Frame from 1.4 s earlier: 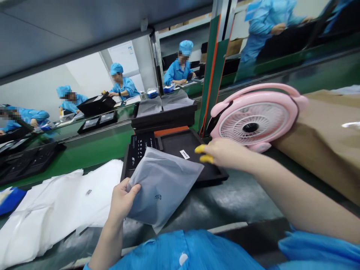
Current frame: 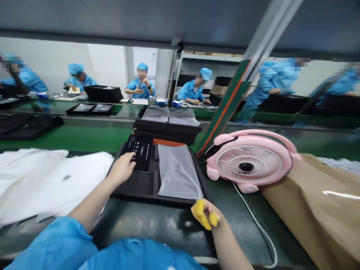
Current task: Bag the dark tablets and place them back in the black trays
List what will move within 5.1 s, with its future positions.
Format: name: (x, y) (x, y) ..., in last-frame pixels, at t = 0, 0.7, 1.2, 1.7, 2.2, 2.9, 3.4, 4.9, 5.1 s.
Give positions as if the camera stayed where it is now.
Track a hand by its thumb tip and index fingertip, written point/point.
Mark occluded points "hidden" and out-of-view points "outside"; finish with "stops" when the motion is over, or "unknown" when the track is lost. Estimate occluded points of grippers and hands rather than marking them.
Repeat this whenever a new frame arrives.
dark tablet: (139, 153) (139, 153) (139, 154) (134, 152) (167, 186) (147, 194) (128, 178) (141, 163) (138, 164)
translucent white bag: (79, 178) (79, 178) (79, 179) (78, 178) (102, 208) (105, 183) (145, 179) (143, 165) (139, 164)
left hand: (132, 162)/(134, 155) (97, 168)/(98, 170) (90, 164)/(91, 165) (86, 160)/(88, 163) (125, 190)/(122, 197) (131, 200)/(130, 209) (162, 180)/(160, 187) (129, 151)/(126, 154) (125, 153)/(123, 153)
right hand: (214, 222)/(198, 216) (141, 144)/(141, 140) (136, 133)/(140, 135) (140, 143)/(149, 141) (194, 188)/(196, 182) (167, 193)/(168, 192) (151, 173)/(146, 177) (166, 100)/(167, 100) (164, 209)/(160, 204)

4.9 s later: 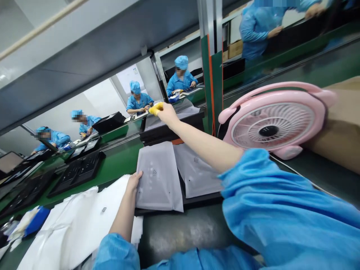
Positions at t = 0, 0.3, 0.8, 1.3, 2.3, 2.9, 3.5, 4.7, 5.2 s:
dark tablet: (200, 171) (200, 171) (200, 167) (169, 102) (180, 107) (180, 109) stops
dark tablet: (157, 177) (156, 178) (153, 175) (131, 119) (152, 117) stops
dark tablet: hidden hidden hidden hidden hidden (105, 158) (105, 158) (105, 158) (139, 167)
dark tablet: hidden hidden hidden hidden hidden (87, 167) (87, 167) (87, 167) (121, 163)
translucent white bag: (200, 171) (200, 171) (200, 167) (169, 102) (180, 107) (180, 109) stops
translucent white bag: (159, 178) (156, 178) (153, 175) (131, 119) (152, 117) stops
black tray: (181, 178) (181, 178) (180, 174) (151, 113) (167, 115) stops
black tray: hidden hidden (86, 169) (86, 169) (86, 169) (86, 169) (86, 169) (101, 161) (129, 173)
left hand: (144, 170)/(143, 173) (141, 173)/(140, 173) (135, 184)/(133, 182) (109, 133)/(113, 134) (148, 140)/(140, 140) (147, 137)/(144, 139) (172, 214)/(175, 205) (120, 161)/(116, 162) (133, 192)/(134, 190)
right hand: (150, 113)/(151, 112) (191, 218)/(187, 213) (197, 189)/(195, 191) (168, 119)/(169, 117) (192, 116)/(201, 113) (198, 119)/(204, 116) (167, 192)/(163, 190) unknown

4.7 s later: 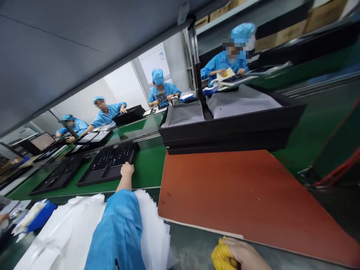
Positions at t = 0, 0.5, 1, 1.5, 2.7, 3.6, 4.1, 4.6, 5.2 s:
dark tablet: (121, 154) (158, 191) (231, 199) (268, 221) (284, 233) (257, 201) (351, 222) outside (253, 235)
dark tablet: (101, 160) (133, 174) (163, 182) (181, 193) (185, 211) stops
translucent white bag: hidden hidden (115, 267) (115, 267) (116, 252) (138, 257) (161, 253) (164, 250) (185, 198)
black tray: (110, 164) (142, 210) (204, 231) (233, 250) (249, 268) stops
left hand: (132, 165)/(128, 166) (147, 256)/(148, 246) (126, 239)/(128, 230) (126, 235)/(131, 223) (128, 223)/(132, 224) (149, 241)/(152, 239) (181, 256)/(176, 239) (169, 238)/(174, 229) outside

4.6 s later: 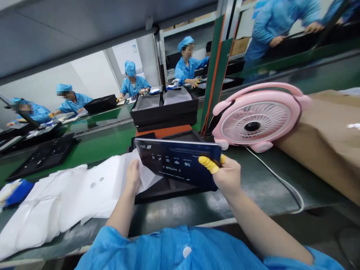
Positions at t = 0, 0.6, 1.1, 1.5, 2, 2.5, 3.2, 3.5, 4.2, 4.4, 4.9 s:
dark tablet: (179, 163) (175, 155) (167, 151) (177, 139) (190, 146) (188, 158) (187, 171) stops
dark tablet: (145, 151) (145, 151) (145, 151) (145, 151) (145, 151) (145, 151) (145, 151) (142, 157) (148, 128) (176, 132) (180, 146)
translucent white bag: (135, 174) (148, 145) (170, 152) (176, 142) (194, 146) (190, 158) (187, 171) stops
translucent white bag: hidden hidden hidden hidden hidden (103, 188) (103, 188) (104, 188) (103, 181) (123, 181) (128, 178)
left hand: (136, 159)/(139, 158) (163, 170)/(163, 175) (188, 145)/(185, 136) (162, 132)/(156, 134) (175, 138)/(171, 140) (178, 156)/(174, 151) (123, 173)/(118, 175) (116, 174)/(117, 176) (118, 169)/(120, 172) (145, 175)/(143, 174) (138, 171)/(139, 175)
right hand: (198, 159)/(200, 158) (201, 152)/(200, 154) (189, 145)/(190, 148) (217, 153)/(203, 137) (179, 113)/(176, 104) (167, 111)/(168, 107) (142, 139)/(144, 135) (138, 139)/(142, 140) (166, 112)/(172, 111) (201, 123)/(205, 119) (193, 146)/(195, 145)

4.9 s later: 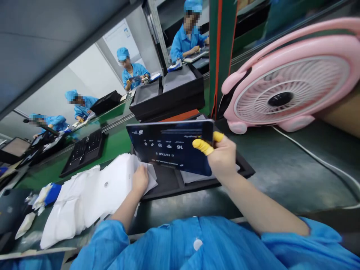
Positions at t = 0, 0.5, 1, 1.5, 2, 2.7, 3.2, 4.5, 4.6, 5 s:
dark tablet: (197, 174) (197, 174) (197, 174) (197, 174) (197, 174) (197, 174) (197, 174) (180, 126) (168, 101) (170, 70)
dark tablet: (172, 146) (148, 173) (151, 157) (142, 161) (142, 150) (152, 159) (157, 159) (130, 146) (119, 124) (136, 86)
translucent white bag: (197, 174) (197, 174) (197, 174) (197, 174) (197, 174) (197, 174) (197, 174) (180, 126) (168, 101) (170, 70)
translucent white bag: (132, 178) (118, 181) (123, 153) (134, 162) (140, 151) (150, 161) (155, 159) (130, 146) (120, 124) (136, 86)
black tray: (186, 165) (186, 165) (186, 165) (186, 165) (186, 165) (186, 165) (186, 165) (155, 139) (143, 116) (154, 83)
left hand: (144, 168)/(146, 172) (118, 160)/(120, 165) (144, 161)/(143, 169) (158, 160)/(158, 165) (122, 149)/(122, 152) (135, 157)/(136, 156) (137, 160)/(139, 162) (113, 155)/(113, 155) (99, 140)/(100, 139) unknown
right hand: (193, 140)/(197, 138) (162, 171)/(168, 172) (168, 152)/(171, 149) (159, 151)/(163, 150) (171, 154)/(165, 143) (138, 129)/(139, 124) (121, 127)/(120, 124) (216, 124)/(215, 118) (200, 101)/(203, 93) (191, 57)/(194, 53)

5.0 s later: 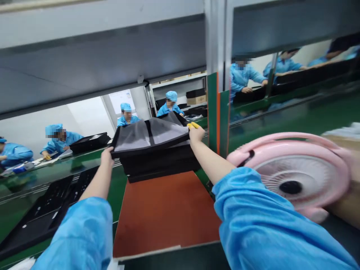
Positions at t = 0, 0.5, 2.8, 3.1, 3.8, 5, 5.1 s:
dark tablet: (133, 136) (138, 141) stops
dark tablet: (84, 184) (84, 184) (196, 211) (195, 208) (194, 205) (198, 245) outside
dark tablet: (53, 197) (53, 197) (136, 228) (138, 223) (143, 212) stops
translucent white bag: (133, 136) (138, 141) stops
black tray: (152, 137) (157, 144) stops
black tray: (56, 206) (56, 206) (189, 257) (189, 254) (193, 263) stops
right hand: (189, 126)/(190, 124) (181, 175)/(177, 172) (233, 230)/(228, 242) (229, 222)/(234, 230) (171, 177)/(174, 172) outside/(243, 256) outside

